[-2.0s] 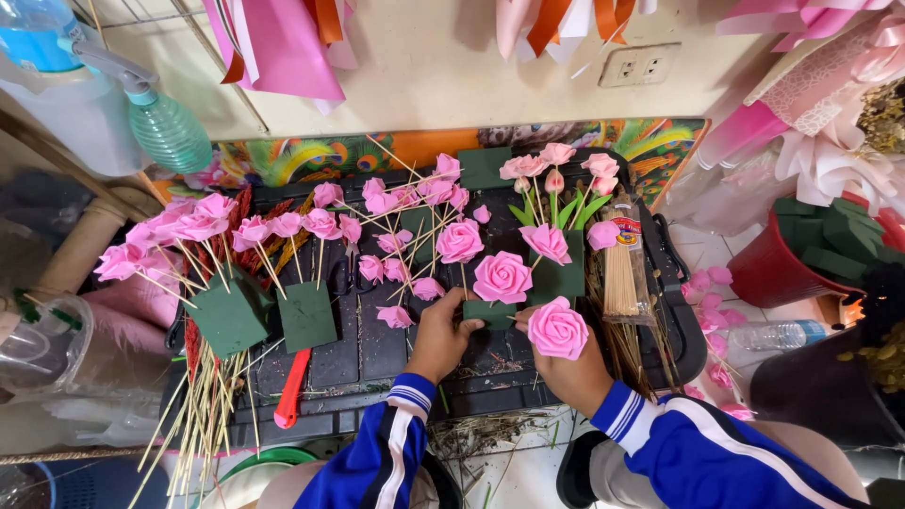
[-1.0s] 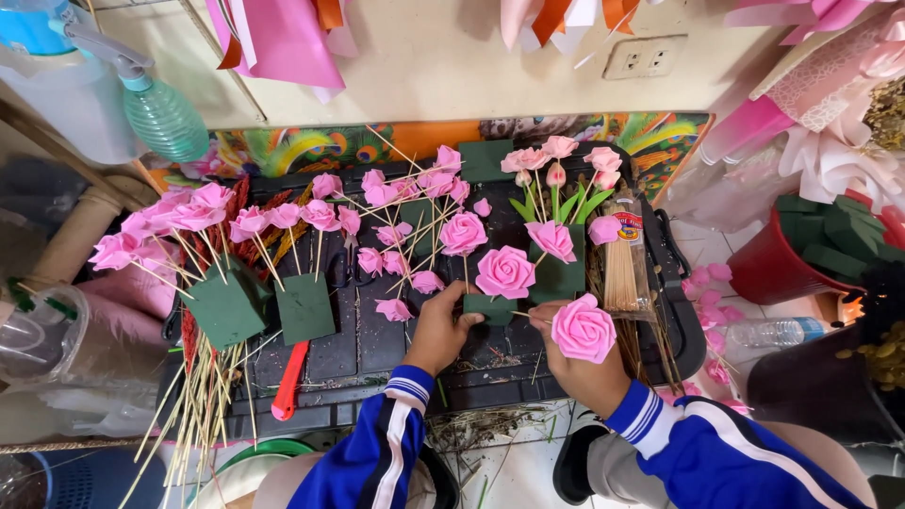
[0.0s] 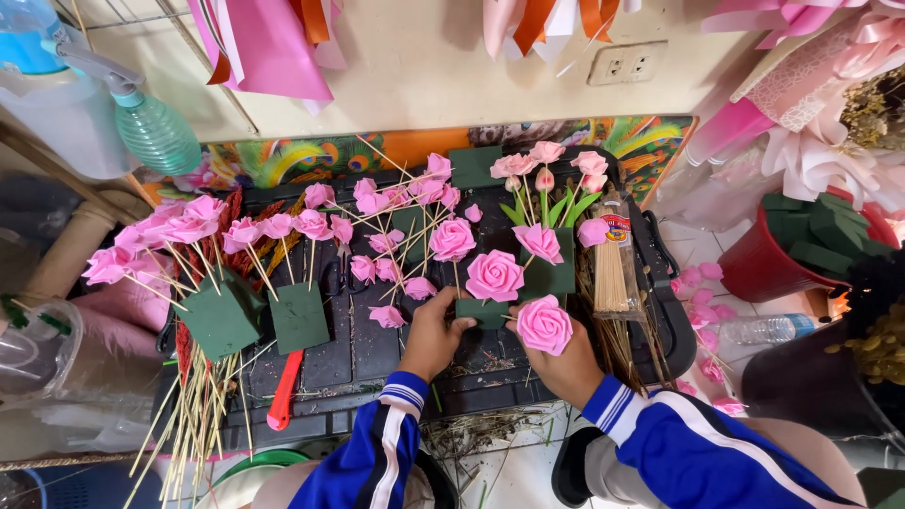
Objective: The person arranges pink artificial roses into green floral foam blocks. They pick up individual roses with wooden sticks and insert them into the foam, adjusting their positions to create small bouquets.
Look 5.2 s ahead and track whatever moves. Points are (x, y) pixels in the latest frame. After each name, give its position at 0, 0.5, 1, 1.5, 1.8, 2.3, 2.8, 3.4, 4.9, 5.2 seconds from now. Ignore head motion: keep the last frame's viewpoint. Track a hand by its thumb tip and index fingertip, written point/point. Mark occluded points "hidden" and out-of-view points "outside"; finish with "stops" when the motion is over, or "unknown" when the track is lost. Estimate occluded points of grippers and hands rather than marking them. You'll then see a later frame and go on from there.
green foam block with several pink roses: (482, 312) (480, 313) (480, 310) (482, 299) (477, 297) (497, 302) (492, 306) (516, 290) stops
pink rose on a wooden stick: (543, 325) (530, 329) (531, 314) (530, 282) (553, 347) (560, 305) (559, 288) (571, 241) (579, 260) (580, 263)
pink rose on a wooden stick: hidden hidden hidden hidden hidden hidden hidden hidden (341, 253) (406, 268)
left hand: (473, 319)/(470, 302) (474, 320)/(472, 303) (475, 318)/(470, 301) (474, 305)/(469, 286) (477, 309)/(478, 286) (471, 294)/(473, 268) (454, 278)/(462, 274) (378, 278)/(391, 264) (460, 285)/(452, 280) (478, 289)/(473, 283)
right hand: (507, 328)/(508, 324) (509, 325)/(508, 325) (511, 315)/(514, 311) (498, 314)/(512, 290) (508, 311)/(521, 290) (504, 310)/(511, 277) (496, 322)/(497, 292) (536, 296)/(529, 262) (534, 295)/(542, 271) (518, 287)/(533, 264)

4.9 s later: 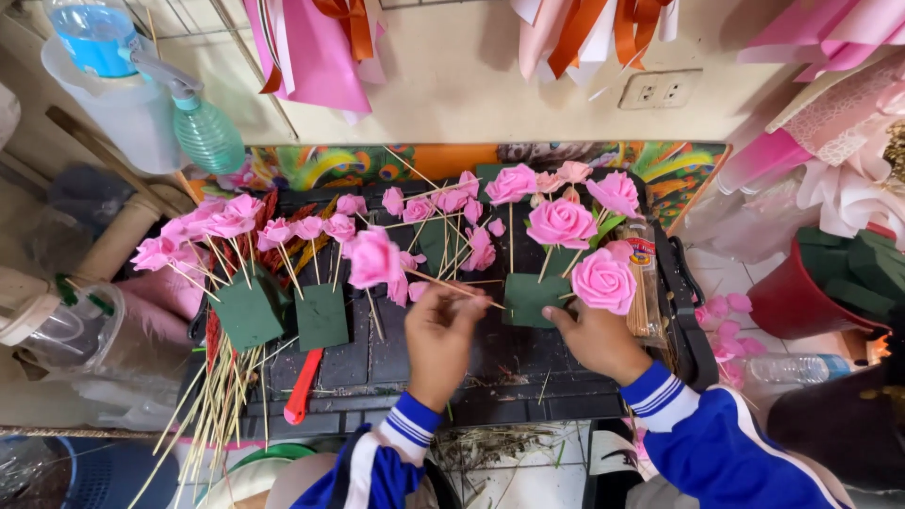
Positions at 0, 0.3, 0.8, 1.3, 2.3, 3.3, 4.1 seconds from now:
green foam block with several pink roses: (536, 300) (534, 304) (527, 311) (520, 317) (523, 321) stops
pink rose on a wooden stick: (604, 281) (604, 283) (586, 300) (571, 326) (575, 337) stops
pink rose on a wooden stick: (372, 257) (433, 276) (455, 282) (467, 319) (492, 354) (486, 339) (494, 341)
left hand: (484, 297)/(476, 292) (501, 302)/(497, 296) (499, 302)/(497, 300) (501, 322)/(489, 315) (513, 331)/(509, 318) (506, 332)/(495, 323) (513, 332)/(505, 324)
right hand: (556, 312)/(566, 289) (540, 304)/(557, 281) (540, 312)/(554, 285) (528, 327)/(532, 296) (525, 330)/(540, 306) (530, 331)/(531, 309) (526, 329)/(533, 310)

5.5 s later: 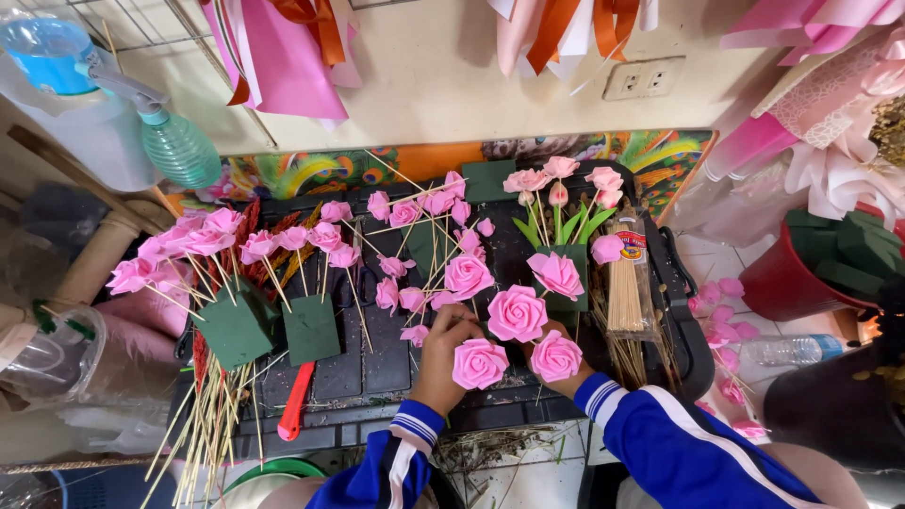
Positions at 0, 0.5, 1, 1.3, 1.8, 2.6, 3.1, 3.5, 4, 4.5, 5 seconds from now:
green foam block with several pink roses: (509, 342) (499, 358) (503, 346) (515, 372) (507, 346) (511, 342) (499, 335) (498, 334) (456, 347) (219, 387) (233, 384)
pink rose on a wooden stick: (556, 358) (555, 369) (554, 349) (556, 343) (555, 347) (556, 359) (581, 387) (582, 380) (517, 312) (201, 342) (260, 324)
pink rose on a wooden stick: (479, 363) (475, 389) (473, 369) (466, 359) (465, 365) (466, 370) (492, 403) (495, 399) (403, 325) (108, 376) (175, 360)
left hand: (497, 341)/(479, 342) (486, 350)/(477, 353) (491, 355)/(479, 352) (495, 365)/(489, 349) (483, 356)/(479, 333) (498, 362)/(473, 332) (493, 358)/(492, 362) (496, 356)/(489, 358) (440, 350)/(435, 332) (196, 390)/(179, 370) (215, 396)/(200, 378)
right hand: (548, 366)/(540, 360) (520, 336)/(504, 333) (541, 330)/(524, 326) (508, 375)/(522, 326) (501, 360)/(502, 329) (506, 360)/(522, 347) (488, 337)/(499, 318) (489, 333)/(498, 309) (493, 379)/(490, 324) (502, 379)/(495, 342) (502, 381)/(493, 348)

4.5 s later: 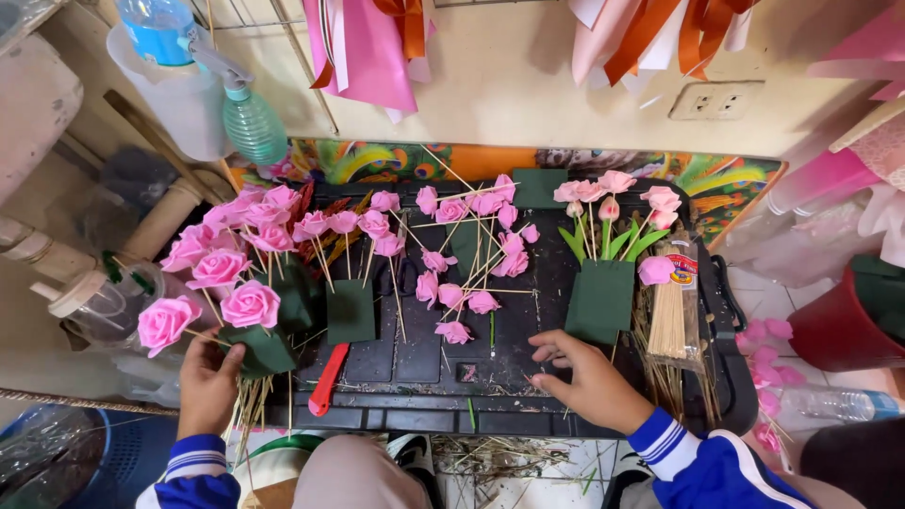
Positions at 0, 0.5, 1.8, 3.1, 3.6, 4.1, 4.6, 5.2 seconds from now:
green foam block with several pink roses: (260, 349) (273, 348) (249, 374) (251, 369) stops
pink rose on a wooden stick: (250, 304) (304, 295) (198, 309) (207, 334) stops
pink rose on a wooden stick: (167, 322) (225, 318) (129, 359) (138, 379) (138, 377) stops
left hand: (239, 348)/(226, 328) (255, 357)/(243, 339) (237, 394)/(226, 398) (242, 385)/(244, 411) (247, 387)/(243, 415) (328, 345)/(322, 342) (510, 204)/(519, 195) (522, 193)/(520, 167)
right hand: (534, 379)/(529, 342) (532, 381)/(526, 348) (530, 389)/(524, 354) (533, 391)/(526, 356) (534, 392)/(528, 356) (535, 394)/(528, 358) (536, 401)/(529, 367) (566, 406)/(554, 365)

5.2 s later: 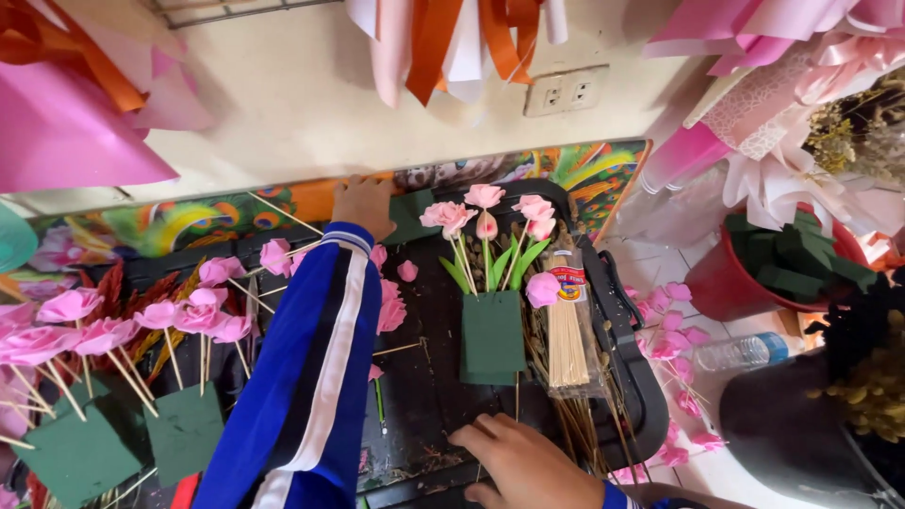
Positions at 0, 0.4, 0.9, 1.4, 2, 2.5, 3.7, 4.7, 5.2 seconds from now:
green floral foam block: (410, 216) (410, 214) (325, 183) (247, 401) (385, 419) (415, 410) (392, 425) (408, 407) (406, 409)
pink rose on a wooden stick: (324, 368) (324, 368) (324, 368) (389, 331) (507, 264) (465, 357) (503, 277) (452, 339) (444, 348)
left hand: (394, 223)/(386, 194) (381, 220)/(383, 198) (318, 214)/(307, 187) (282, 418)/(268, 398) (385, 437)/(380, 409) (408, 426)/(413, 401) (354, 408)/(361, 440) (415, 413)/(413, 391) (414, 412)/(413, 392)
right hand: (469, 494)/(450, 441) (466, 497)/(445, 443) (454, 487)/(439, 440) (399, 349)/(386, 330) (450, 367)/(445, 361) (417, 423)/(414, 414) (431, 399)/(422, 391) (421, 399)/(410, 393) (415, 402)/(407, 397)

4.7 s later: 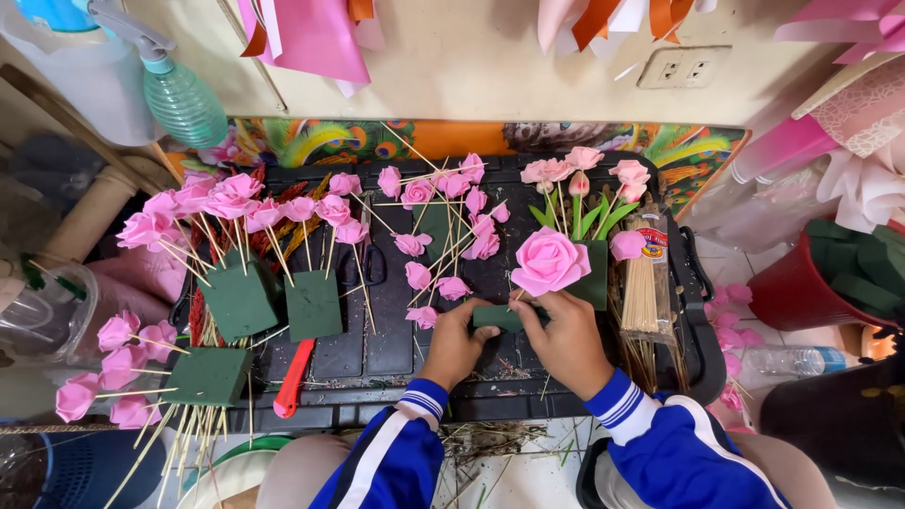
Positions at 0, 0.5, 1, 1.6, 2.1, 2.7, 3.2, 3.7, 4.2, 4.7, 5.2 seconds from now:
green floral foam block: (496, 318) (495, 319) (493, 317) (490, 314) (495, 314) (494, 311) (476, 294) (373, 244) (382, 272) (381, 292) (380, 269)
pink rose on a wooden stick: (550, 263) (541, 269) (530, 273) (520, 269) (517, 271) (515, 276) (430, 192) (286, 181) (340, 171) (358, 193) (351, 173)
pink rose on a wooden stick: (452, 287) (452, 287) (452, 287) (452, 287) (452, 287) (452, 287) (452, 287) (452, 287) (448, 314) (492, 322) (479, 344)
left hand: (495, 329)/(496, 311) (495, 329)/(497, 311) (495, 329)/(495, 311) (497, 327)/(495, 311) (495, 326)/(493, 308) (495, 324)/(493, 306) (475, 296)/(466, 278) (378, 252)/(360, 241) (388, 272)/(372, 259) (382, 289)/(375, 282) (381, 270)/(371, 259)
right hand: (521, 303)/(513, 297) (516, 305)/(509, 300) (511, 300)/(512, 305) (507, 300)/(506, 303) (504, 301)/(513, 297) (500, 302)/(507, 290) (527, 294)/(531, 278) (476, 289)/(469, 271) (473, 301)/(449, 293) (499, 342)/(488, 331) (470, 381)/(495, 391)

